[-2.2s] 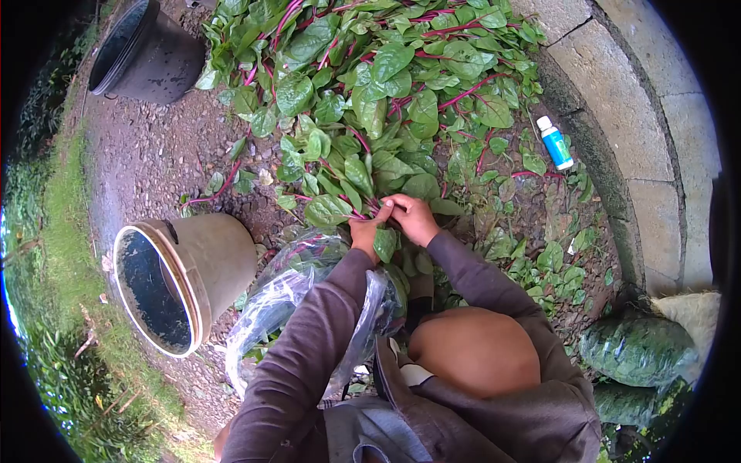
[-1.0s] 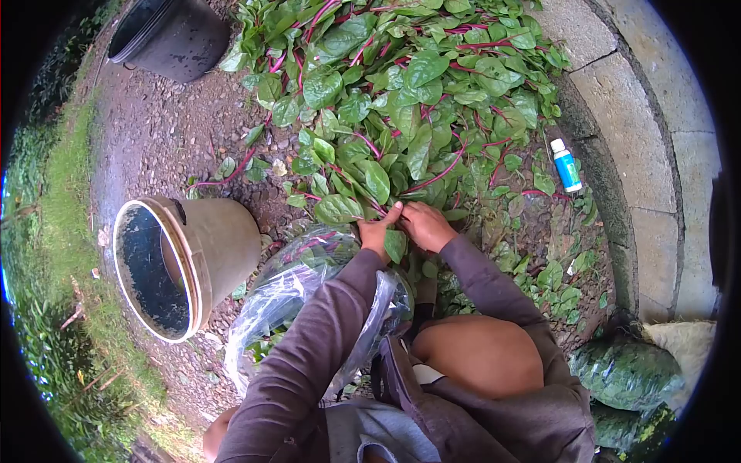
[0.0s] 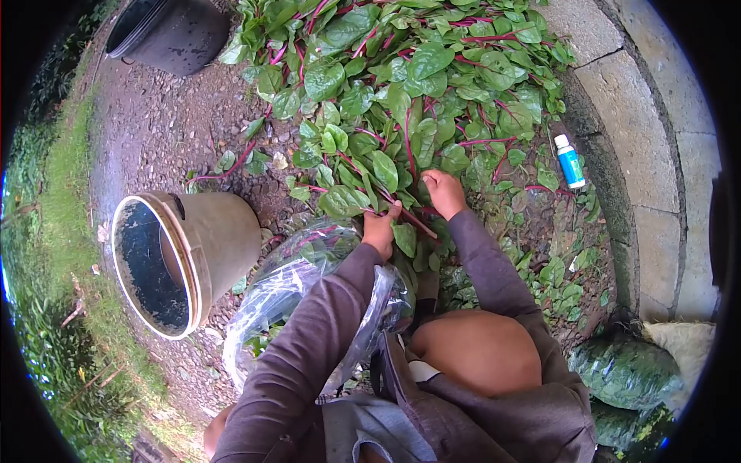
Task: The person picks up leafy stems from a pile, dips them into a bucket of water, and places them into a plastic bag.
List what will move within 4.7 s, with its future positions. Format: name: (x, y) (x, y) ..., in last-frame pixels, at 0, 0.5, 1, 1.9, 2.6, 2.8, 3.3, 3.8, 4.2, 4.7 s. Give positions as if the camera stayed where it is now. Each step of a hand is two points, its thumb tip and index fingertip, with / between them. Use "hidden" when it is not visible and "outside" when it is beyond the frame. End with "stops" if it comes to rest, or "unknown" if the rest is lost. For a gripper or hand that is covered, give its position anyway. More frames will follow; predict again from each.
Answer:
bunch of leafy red stems: (365, 179) (373, 163) (348, 148) (165, 205) (144, 277) (120, 306) (153, 297) (188, 271) (242, 285) (258, 323)
clear plastic bag: (289, 295) (289, 295) (289, 295) (289, 295) (289, 295) (310, 306) (323, 282) (339, 272) (313, 317) (279, 349)
left hand: (396, 201)/(387, 197) (386, 171)/(407, 175) (288, 339)/(268, 301) (234, 418)/(217, 398) (259, 397)/(231, 388) (258, 392)/(216, 377) (247, 357)/(244, 343) (221, 291)/(225, 277) (191, 333)/(196, 315) (176, 374)/(178, 351)
right hand: (423, 179)/(422, 175) (394, 218)/(409, 176) (401, 194)/(397, 164) (206, 237)/(197, 232) (123, 264)/(110, 260) (91, 305)/(81, 297) (148, 275)/(131, 270) (250, 296)/(235, 270) (293, 280)/(283, 251) (325, 317)/(311, 288)

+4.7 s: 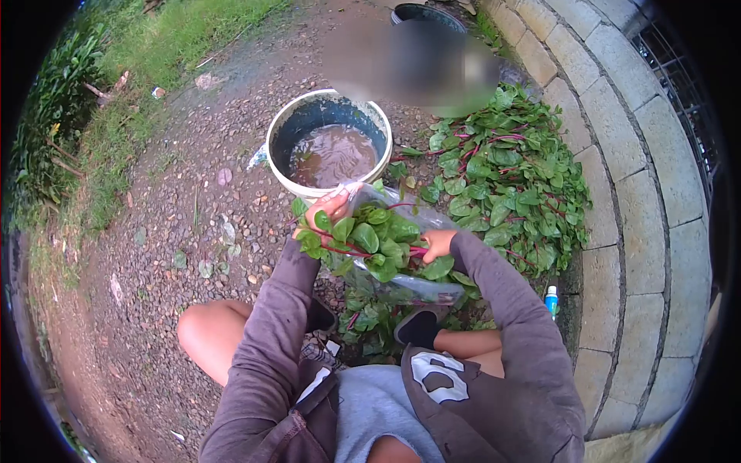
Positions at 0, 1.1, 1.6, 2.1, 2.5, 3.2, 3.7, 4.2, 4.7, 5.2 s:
bunch of leafy red stems: (368, 237) (443, 245) (443, 245) (443, 245) (443, 245) hidden hidden hidden hidden hidden
bunch of leafy red stems: hidden (493, 251) (498, 182) (480, 180) (480, 186) (497, 208) (506, 233) (509, 236) (507, 236) (513, 228)
clear plastic bag: (388, 257) (495, 229) stops
left hand: (347, 192)/(363, 186) (508, 241)/(511, 228) (488, 199)/(487, 199) (478, 188)/(479, 187) (478, 195)/(479, 195) (493, 215)/(494, 214) (504, 241)/(506, 239) (510, 245)/(511, 241) (508, 242)/(509, 240) (514, 237)/(511, 245)
right hand: (425, 263)/(416, 248) (510, 253)/(511, 250) (543, 209)/(545, 191) (543, 204)/(547, 192) (532, 195)/(528, 185) (515, 285)/(513, 279) (524, 278)/(530, 278) (535, 270)/(537, 272) (532, 258)/(529, 262) (531, 264)/(527, 262)

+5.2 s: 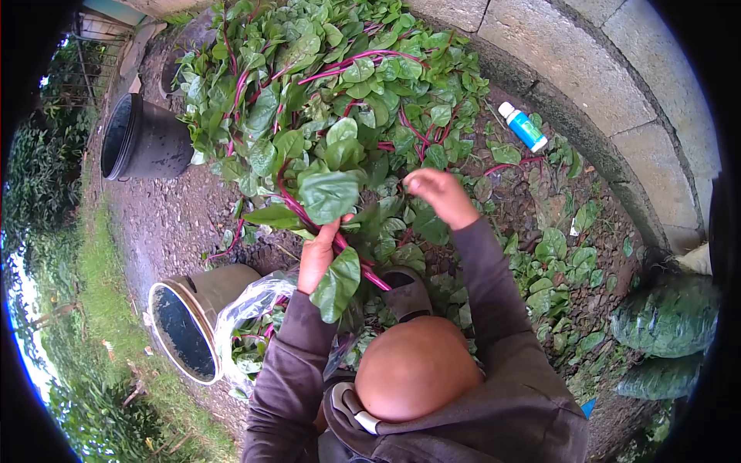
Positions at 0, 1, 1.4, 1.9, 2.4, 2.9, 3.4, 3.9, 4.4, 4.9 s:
bunch of leafy red stems: (318, 208) (304, 218) (311, 208) (315, 210) (315, 211) (319, 208) (335, 197) (300, 215) (293, 236) (301, 220)
left hand: (333, 217)/(348, 220) (323, 231)/(324, 227) (327, 221)/(327, 213) (336, 224)/(337, 222) (335, 223)/(334, 226) (338, 219)/(336, 217) (351, 224)/(353, 220) (305, 232)/(308, 219) (285, 258)/(293, 252) (306, 241)/(304, 227)
right hand: (411, 183)/(406, 182) (431, 198)/(447, 179) (433, 188)/(442, 176) (392, 183)/(408, 179) (384, 183)/(388, 180) (379, 191)/(376, 180) (357, 259)/(348, 232) (384, 148)/(385, 144) (381, 113)/(385, 59) (407, 165)/(406, 153)

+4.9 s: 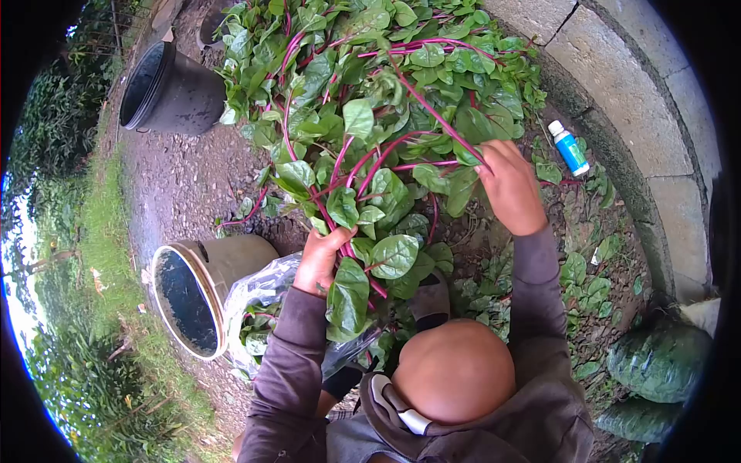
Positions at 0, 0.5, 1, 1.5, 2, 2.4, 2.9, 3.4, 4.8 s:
bunch of leafy red stems: (347, 203) (380, 188) (384, 195) (407, 187) (246, 76) (183, 252) (216, 193) (192, 211) (280, 262)
clear plastic bag: (266, 315) (266, 315) (266, 315) (266, 315) (266, 315) (266, 315) (266, 315) (266, 315) (311, 351)
left hand: (350, 227)/(348, 211) (419, 227)/(408, 223) (418, 240)/(399, 227) (390, 207)/(421, 213) (134, 325)/(173, 231) (239, 411)/(215, 401) (262, 386)/(245, 372) (265, 386)/(235, 372) (223, 362)/(227, 349)
right hand: (478, 167)/(480, 155) (430, 255)/(431, 237) (436, 222)/(448, 230) (411, 250)/(406, 214) (221, 256)/(202, 220) (155, 289)/(154, 283) (233, 270)/(227, 264) (165, 243)/(151, 240) (284, 339)/(253, 311)

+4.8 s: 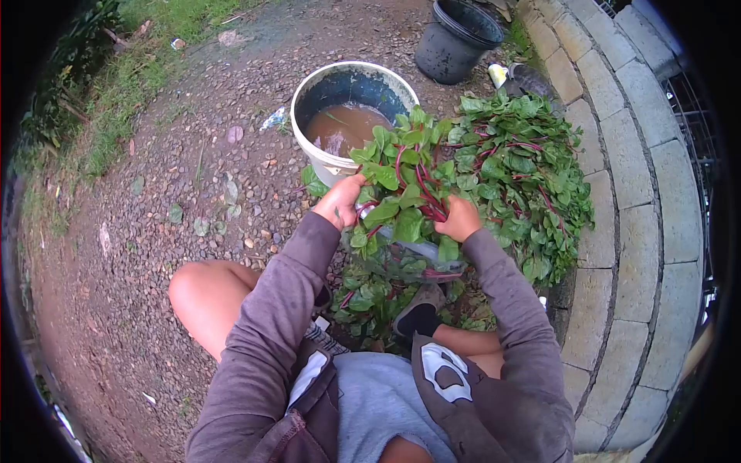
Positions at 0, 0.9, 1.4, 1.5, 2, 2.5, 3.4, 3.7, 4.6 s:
bunch of leafy red stems: (405, 185) (376, 225) (384, 237) (424, 234) stops
bunch of leafy red stems: hidden hidden hidden hidden hidden hidden (521, 245) (499, 272) (502, 268)
clear plastic bag: (399, 249) (395, 227) (410, 221) stops
left hand: (372, 176)/(383, 176) (367, 196)/(372, 185) (375, 204)/(387, 164) (417, 229)/(444, 193) (450, 257)/(461, 233) (431, 254)/(443, 236) (430, 250)/(445, 231) (444, 251)/(459, 230) (500, 281)/(490, 275)
right hand: (438, 225)/(439, 193) (416, 251)/(403, 233) (426, 260)/(416, 228) (468, 242)/(467, 210) (545, 256)/(548, 252) (544, 216)/(556, 201) (544, 268)/(540, 253) (524, 292)/(529, 286) (486, 283)/(488, 283)

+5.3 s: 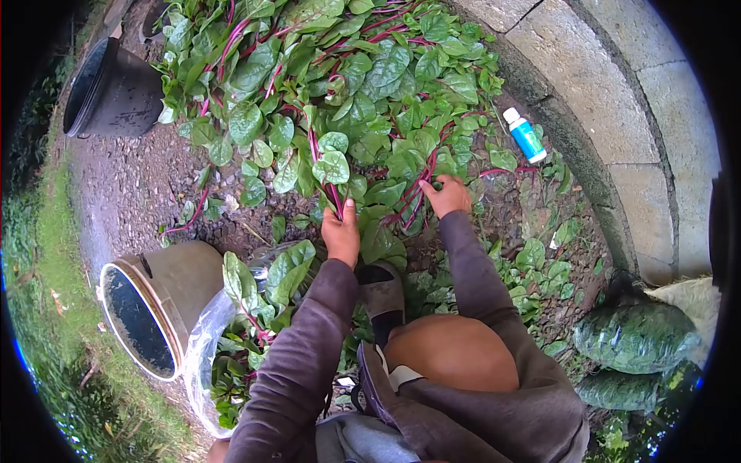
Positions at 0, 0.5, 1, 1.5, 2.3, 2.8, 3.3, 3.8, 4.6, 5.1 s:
bunch of leafy red stems: (328, 168) (334, 164) (353, 171) (365, 173) (308, 170) (317, 172) (319, 175) (325, 179) (265, 195) (254, 189)
left hand: (349, 200)/(347, 207) (358, 197)/(351, 201) (376, 209)/(375, 201) (376, 209)/(377, 208) (346, 200)/(333, 194) (351, 207)/(334, 201) (355, 210)/(338, 205) (364, 212)/(347, 205) (291, 217)/(295, 208) (280, 209)/(289, 202)
right hand: (425, 184)/(441, 182) (419, 173)/(425, 177) (379, 189)/(378, 182) (388, 244)/(388, 237) (411, 187)/(418, 188) (422, 190)/(431, 187) (436, 189)/(448, 177) (421, 191)/(427, 190) (379, 39)/(372, 32) (394, 78)/(365, 37)

